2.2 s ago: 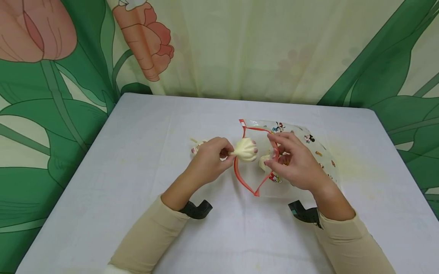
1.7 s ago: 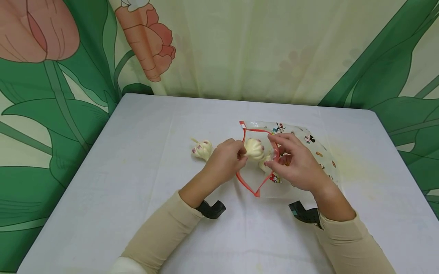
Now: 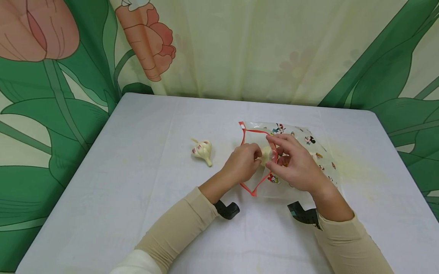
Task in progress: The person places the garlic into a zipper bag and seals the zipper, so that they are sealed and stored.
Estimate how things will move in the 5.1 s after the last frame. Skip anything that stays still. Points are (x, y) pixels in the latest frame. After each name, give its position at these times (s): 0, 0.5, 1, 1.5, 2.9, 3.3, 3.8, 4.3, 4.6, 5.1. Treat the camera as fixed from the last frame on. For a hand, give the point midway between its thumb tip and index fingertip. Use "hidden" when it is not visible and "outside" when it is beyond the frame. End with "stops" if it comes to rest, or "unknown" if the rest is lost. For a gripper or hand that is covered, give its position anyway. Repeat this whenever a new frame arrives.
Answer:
white garlic bulb: (202, 151) (202, 151) (202, 151) (202, 151) (203, 151) (204, 150) (204, 151) (206, 149) (212, 149) (225, 154)
left hand: (262, 159) (265, 157) (264, 161) (265, 161) (206, 149) (204, 150) (204, 151) (206, 150) (212, 151) (225, 156)

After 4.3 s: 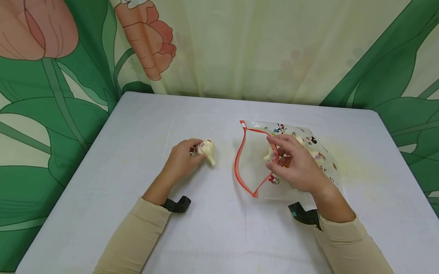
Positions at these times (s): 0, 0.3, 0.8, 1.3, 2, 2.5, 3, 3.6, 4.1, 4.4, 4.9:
white garlic bulb: (206, 149) (212, 150) (225, 155) (243, 158) (254, 162) (260, 163) (259, 164) (260, 165) (260, 167) stops
left hand: (206, 150) (212, 151) (225, 156) (242, 158) (253, 162) (256, 161) (255, 163) (247, 161) (240, 141) (243, 133) (241, 134)

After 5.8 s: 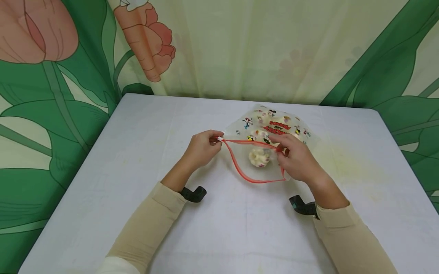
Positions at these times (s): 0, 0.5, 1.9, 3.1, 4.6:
left hand: (224, 139) (225, 151) (230, 155) (225, 147) unknown
right hand: (277, 145) (284, 143) (232, 156) (261, 164) unknown

